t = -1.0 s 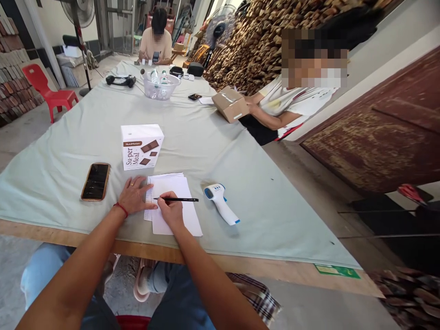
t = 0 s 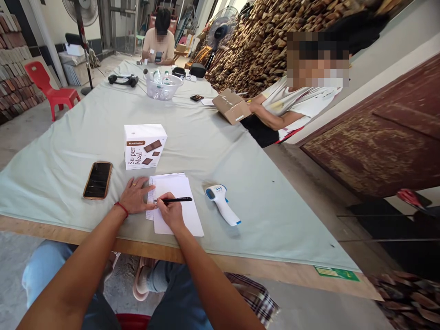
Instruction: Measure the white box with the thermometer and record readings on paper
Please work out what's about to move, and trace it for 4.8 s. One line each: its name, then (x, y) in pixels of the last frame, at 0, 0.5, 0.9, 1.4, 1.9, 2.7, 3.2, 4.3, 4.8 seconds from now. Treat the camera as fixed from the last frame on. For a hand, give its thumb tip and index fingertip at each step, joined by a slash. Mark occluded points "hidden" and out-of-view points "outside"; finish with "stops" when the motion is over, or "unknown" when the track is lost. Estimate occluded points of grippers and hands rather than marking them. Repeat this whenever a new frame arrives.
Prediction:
black pen: (173, 200) (183, 201) (198, 201) (194, 203) (173, 197) stops
right hand: (159, 200)/(160, 202) (165, 197)/(166, 200) (195, 192)/(193, 190) (192, 192)/(189, 189) (158, 199)/(157, 199) stops

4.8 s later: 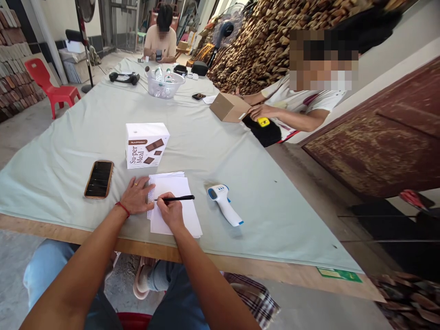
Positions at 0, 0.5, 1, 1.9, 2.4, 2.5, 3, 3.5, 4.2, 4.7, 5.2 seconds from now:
black pen: (175, 198) (173, 198) (177, 198) (188, 203) (182, 202) stops
white and blue infrared thermometer: (224, 204) (224, 204) (224, 204) (224, 204) (224, 204) (223, 199) (212, 189) (175, 196) (170, 182) (161, 173) (162, 174)
white Super Meal box: (146, 146) (146, 146) (146, 146) (146, 146) (146, 146) (146, 146) (146, 146) (145, 144) (149, 164) stops
left hand: (152, 204)/(155, 188) (152, 204)/(155, 188) (152, 204)/(155, 187) (151, 209)/(154, 187) (153, 212)/(154, 186) (153, 211)/(154, 186) (153, 208)/(153, 187) (140, 161)/(127, 147) (133, 172)/(131, 167) (138, 175)/(134, 170) (138, 175)/(135, 170)
right hand: (160, 199)/(159, 201) (159, 200)/(159, 201) (162, 199)/(161, 201) (173, 193)/(170, 190) (197, 195)/(186, 186) (211, 195)/(212, 186) (203, 193)/(209, 188) (167, 201)/(165, 200) (160, 185)/(158, 194) (152, 176)/(154, 185) (153, 176)/(155, 185)

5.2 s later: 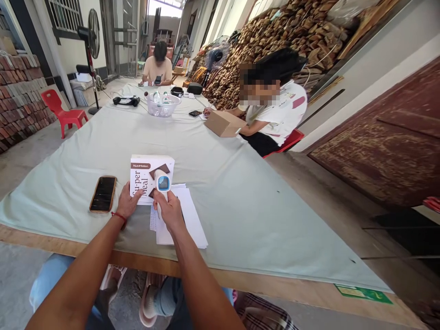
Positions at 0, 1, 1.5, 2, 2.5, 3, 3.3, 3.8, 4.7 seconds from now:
white and blue infrared thermometer: (162, 188) (169, 192) (223, 209) (227, 214) (213, 205) (221, 213) stops
white Super Meal box: (150, 180) (151, 181) (148, 169) (149, 159) (150, 163) stops
left hand: (141, 189)/(138, 185) (142, 191)/(138, 184) (140, 181)/(133, 175) (136, 169)/(133, 166) (150, 203)/(149, 193) (159, 226)/(160, 203) (160, 227)/(160, 203) (161, 227)/(160, 201) (159, 217)/(160, 202)
right hand: (155, 190)/(157, 199) (162, 197)/(162, 206) (206, 212)/(202, 218) (211, 218)/(206, 224) (210, 212)/(217, 204) (192, 207)/(193, 206) (181, 208)/(176, 202) (175, 204)/(169, 202) (165, 212)/(165, 214)

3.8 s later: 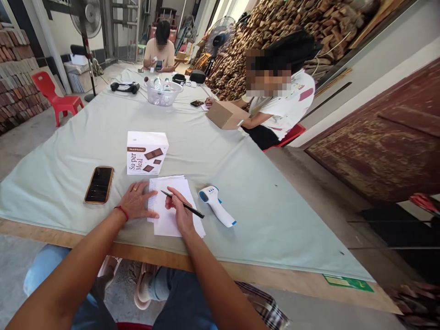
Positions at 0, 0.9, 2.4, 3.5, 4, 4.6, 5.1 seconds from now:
left hand: (157, 218)/(156, 193) (155, 208)/(156, 194) stops
right hand: (172, 196)/(166, 194) (162, 204)/(161, 205) stops

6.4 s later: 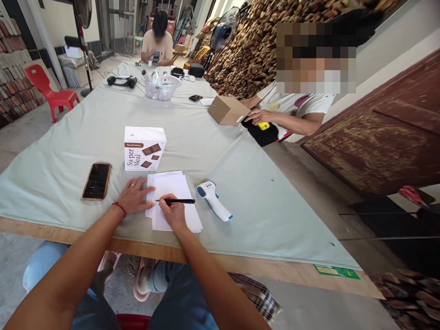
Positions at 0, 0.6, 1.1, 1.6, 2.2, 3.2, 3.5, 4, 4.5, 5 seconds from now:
white and blue infrared thermometer: (214, 200) (214, 200) (214, 200) (210, 189) (190, 180) (157, 180) stops
left hand: (153, 205)/(154, 189) (152, 204)/(154, 189) (149, 202)/(150, 186) (147, 200)/(149, 184) (132, 162)/(119, 150) (132, 167)/(130, 161) stops
right hand: (162, 200)/(160, 202) (171, 194)/(166, 190) (178, 196)/(169, 184) (208, 197)/(211, 185) (189, 190)/(199, 176) (150, 186)/(151, 191) (147, 185)/(149, 192) stops

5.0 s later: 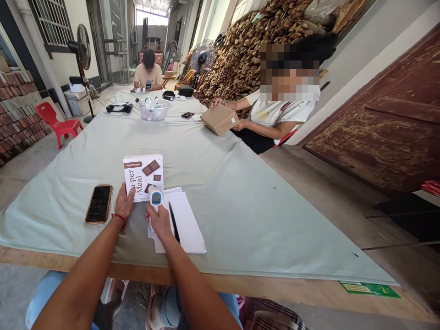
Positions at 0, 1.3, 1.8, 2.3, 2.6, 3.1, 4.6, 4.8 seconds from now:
black pen: (174, 222) (174, 222) (174, 222) (174, 222) (174, 222) (174, 222) (183, 217) (180, 218)
white and blue infrared thermometer: (155, 201) (206, 188) (218, 197) (207, 210) (207, 207) (204, 208) (212, 219) (212, 219)
white Super Meal box: (143, 178) hidden (145, 161) stops
right hand: (148, 205)/(149, 212) (198, 192)/(194, 197) (205, 204)/(200, 210) (200, 217)/(196, 208) (206, 214)/(210, 206) (198, 214)/(198, 209) (165, 219)/(165, 218) (163, 220)/(164, 221)

